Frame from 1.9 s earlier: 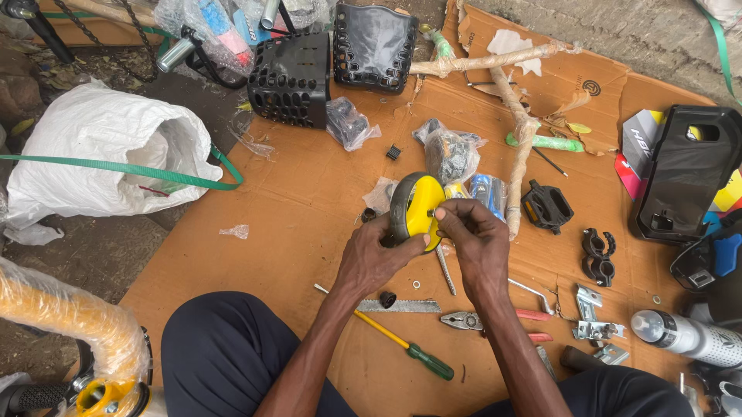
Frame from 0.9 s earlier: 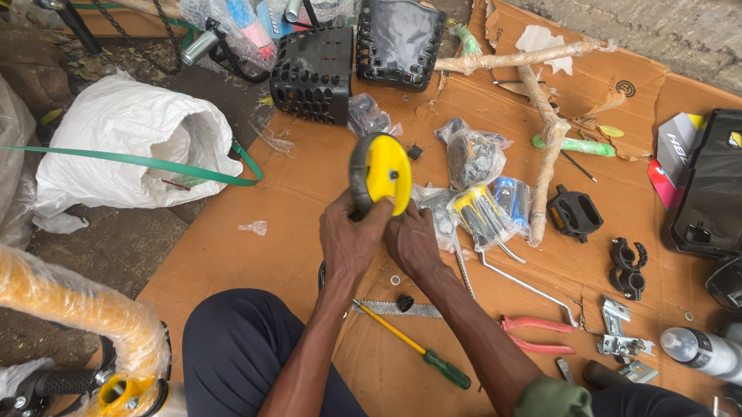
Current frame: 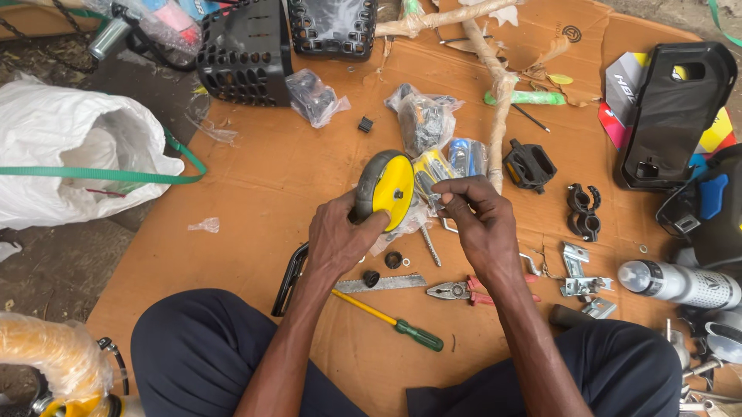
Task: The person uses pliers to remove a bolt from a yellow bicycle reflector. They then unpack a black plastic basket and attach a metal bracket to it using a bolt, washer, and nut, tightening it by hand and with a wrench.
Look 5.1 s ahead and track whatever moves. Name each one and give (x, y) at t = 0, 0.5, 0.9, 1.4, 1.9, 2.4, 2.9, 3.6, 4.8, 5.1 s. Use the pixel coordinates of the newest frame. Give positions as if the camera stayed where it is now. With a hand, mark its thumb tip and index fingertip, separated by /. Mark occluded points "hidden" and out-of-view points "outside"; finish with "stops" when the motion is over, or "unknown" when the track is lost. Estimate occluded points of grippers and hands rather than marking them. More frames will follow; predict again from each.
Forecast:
yellow training wheel with black arm: (386, 191) (399, 204) (399, 206) (400, 208) (366, 189) (325, 116) (354, 137) (364, 141) (378, 146) (353, 132)
red-handled pliers: (467, 291) (467, 291) (467, 291) (467, 291) (467, 291) (461, 296) (447, 247) (419, 217) (450, 194) (431, 218)
small metal nut: (442, 198) (417, 205) (412, 212) (411, 211) (381, 172) (342, 121) (368, 151) (376, 160) (368, 149) (366, 146)
left hand: (385, 216)/(377, 205) (393, 229)/(385, 222) (396, 234)/(384, 228) (394, 231)/(385, 230) (374, 191)/(371, 188) (325, 126)/(323, 107) (356, 153)/(350, 122) (369, 161)/(364, 138) (376, 167)/(372, 138) (354, 151)/(351, 121)
right hand: (447, 199)/(438, 192) (427, 204)/(432, 178) (428, 207)/(427, 181) (422, 212)/(421, 196) (457, 254)/(454, 231) (474, 317)/(472, 282) (449, 294)/(433, 270) (429, 256)/(425, 243) (503, 242)/(477, 173) (437, 257)/(432, 246)

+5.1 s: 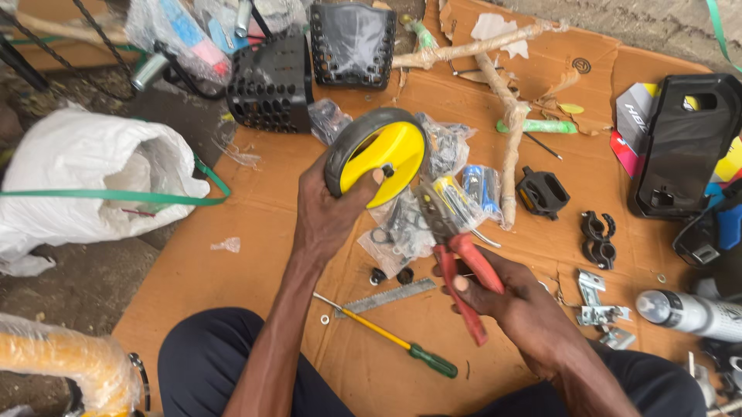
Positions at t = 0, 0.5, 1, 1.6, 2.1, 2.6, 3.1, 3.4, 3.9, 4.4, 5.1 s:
yellow training wheel with black arm: (376, 158) (388, 174) (400, 190) (409, 223) (379, 246) (357, 211) (371, 228) (374, 232) (371, 235) (371, 237) (372, 245)
red-handled pliers: (450, 240) (438, 241) (421, 268) (457, 227) (421, 235) (433, 298) (400, 301) (404, 300) (405, 303) (408, 303) (413, 301)
small metal nut: (387, 170) (398, 189) hidden hidden hidden hidden hidden hidden hidden hidden hidden
left hand: (377, 176)/(373, 147) (389, 193)/(386, 165) (402, 212)/(400, 187) (407, 261)/(398, 196) (377, 216)/(395, 222) (346, 171)/(358, 142) (376, 191)/(385, 148) (381, 196)/(392, 155) (381, 200)/(396, 160) (381, 200)/(399, 162) (397, 210)/(411, 200)
right hand: (456, 278)/(449, 267) (440, 277)/(435, 258) (439, 304)/(406, 289) (452, 262)/(443, 236) (417, 264)/(411, 236) (454, 332)/(428, 308) (443, 335)/(390, 322) (446, 329)/(398, 314) (449, 339)/(404, 324) (436, 341)/(406, 337) (442, 335)/(418, 322)

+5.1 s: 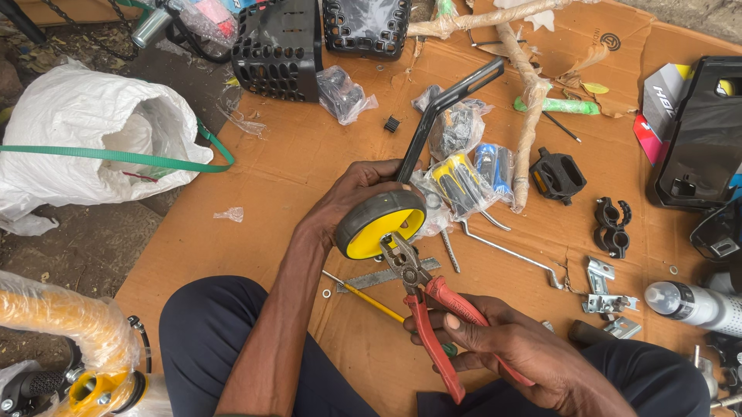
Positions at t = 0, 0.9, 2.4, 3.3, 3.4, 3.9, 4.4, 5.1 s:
yellow training wheel with black arm: (380, 225) (384, 230) (333, 159) (367, 175) (378, 182) (410, 204) (418, 216) (392, 198)
red-handled pliers: (421, 285) (426, 289) (477, 250) stops
black plastic hub cap: hidden hidden hidden (397, 251) (433, 221) (435, 210) (432, 221) (400, 193)
left hand: (408, 189)/(423, 179) (411, 195)/(415, 203) (262, 137)/(329, 122) (354, 147)/(375, 137) (370, 159)/(383, 144) (404, 175)/(418, 165) (422, 192)/(427, 181) (364, 164)/(396, 162)
right hand: (450, 321)/(424, 306) (436, 316)/(437, 307) (396, 271)/(372, 249) (390, 254)/(399, 237) (426, 234)/(429, 212) (438, 223)/(441, 204) (437, 235)/(441, 216) (461, 276)/(509, 243)

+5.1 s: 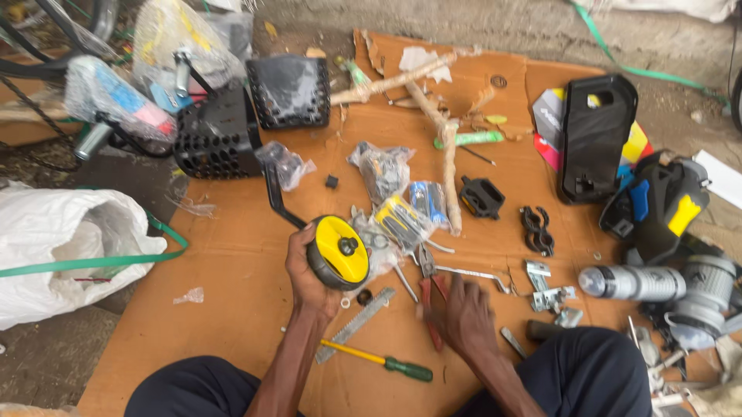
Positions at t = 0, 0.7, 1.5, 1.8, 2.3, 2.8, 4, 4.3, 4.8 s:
yellow training wheel with black arm: (339, 251) (350, 257) (365, 338) (368, 284) (531, 193) outside hidden hidden hidden
red-handled pliers: (431, 278) (428, 281) (399, 307) stops
black plastic hub cap: (348, 246) (362, 251) (364, 359) (361, 283) (539, 182) outside hidden hidden hidden
clear plastic hardware bag: (373, 243) (373, 243) (373, 243) (373, 243) (373, 243) (373, 243) (373, 243) (348, 244) (384, 259)
left hand: (308, 227)/(337, 220) (338, 234)/(347, 227) (363, 305)/(425, 304) (354, 222)/(373, 208) (313, 214)/(332, 245) (313, 225)/(322, 254) (235, 240)/(267, 249) (291, 229)/(306, 237) (362, 241)/(366, 247)
right hand: (420, 310)/(455, 270) (396, 319)/(417, 285) (433, 312)/(427, 285) (408, 337)/(416, 325) (494, 257)/(495, 276) outside (383, 238)/(403, 202) (348, 261)/(360, 238) (401, 249)/(391, 256)

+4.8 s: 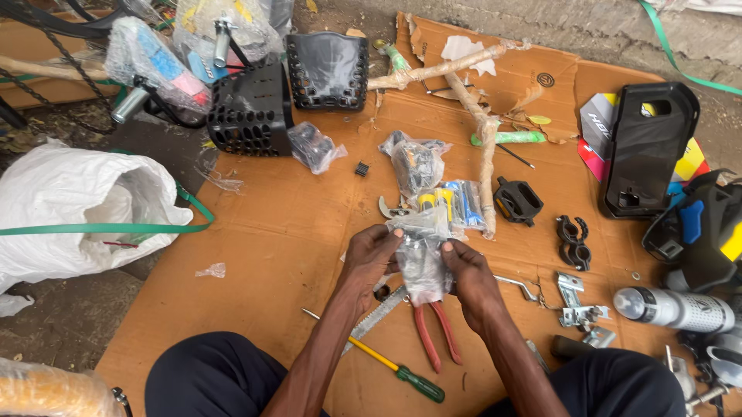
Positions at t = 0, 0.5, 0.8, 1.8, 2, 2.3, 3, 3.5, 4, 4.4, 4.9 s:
clear plastic hardware bag: (422, 253) (421, 267) (416, 270) (413, 247) (411, 242) (395, 262) (412, 253) (255, 161) (220, 165) stops
clear plastic hardware bag: hidden hidden hidden (378, 248) (378, 248) (378, 248) (378, 248) (378, 248) (378, 248) (391, 250) (401, 267)
black metal ring bracket: hidden hidden hidden hidden hidden hidden (381, 267) (388, 262) (408, 288) (414, 297) (414, 297)
left hand: (402, 233)/(404, 238) (415, 253)/(407, 255) (417, 245)/(412, 250) (426, 269)/(405, 273) (397, 223)/(398, 234) (371, 232)/(381, 240) (397, 231)/(391, 218) (300, 216)/(292, 228) (342, 230)/(334, 221) (375, 260)/(374, 248) (395, 241)/(391, 241)
right hand: (442, 244)/(429, 250) (452, 246)/(451, 247) (427, 256)/(427, 249) (435, 254)/(432, 244) (430, 250)/(426, 244) (409, 246)/(406, 240) (432, 250)/(428, 247) (411, 255)/(414, 245) (418, 281)/(412, 272) (399, 249)/(405, 241) (414, 252)/(414, 248)

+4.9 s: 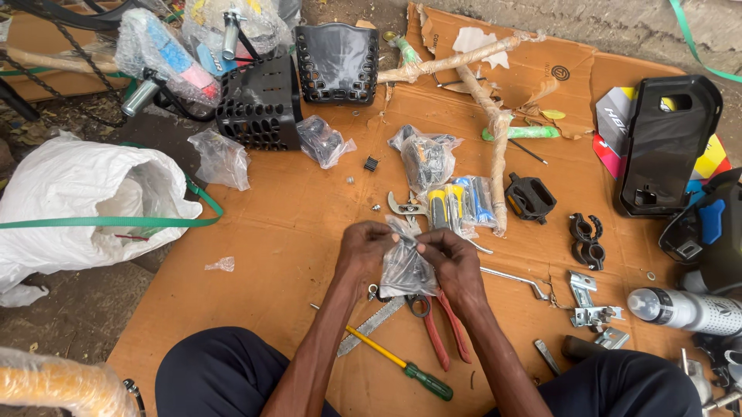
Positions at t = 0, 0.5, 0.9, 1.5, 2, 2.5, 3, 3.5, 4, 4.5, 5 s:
clear plastic hardware bag: (406, 264) (411, 274) (414, 276) (423, 263) (426, 239) (409, 250) (419, 236) (389, 239) (198, 192) (219, 184) (210, 192)
plastic bag of black parts: (323, 141) (323, 141) (323, 141) (323, 141) (323, 141) (323, 141) (323, 141) (323, 141) (323, 141) (319, 148) (331, 161)
left hand: (400, 237)/(396, 237) (412, 245)/(403, 254) (410, 247)/(409, 251) (421, 264)/(419, 268) (388, 237)/(388, 245) (383, 236)/(387, 226) (386, 224)/(378, 204) (372, 233)/(370, 220) (206, 223)/(210, 215) (225, 213)/(230, 207) (218, 209)/(219, 209)
right hand: (419, 248)/(419, 245) (419, 250)/(417, 243) (412, 256)/(407, 254) (431, 242)/(429, 239) (427, 231)/(428, 221) (435, 254)/(430, 241) (447, 235)/(445, 227) (429, 235)/(422, 232) (364, 167)/(366, 153) (345, 178)/(347, 174) (351, 193)/(343, 187)

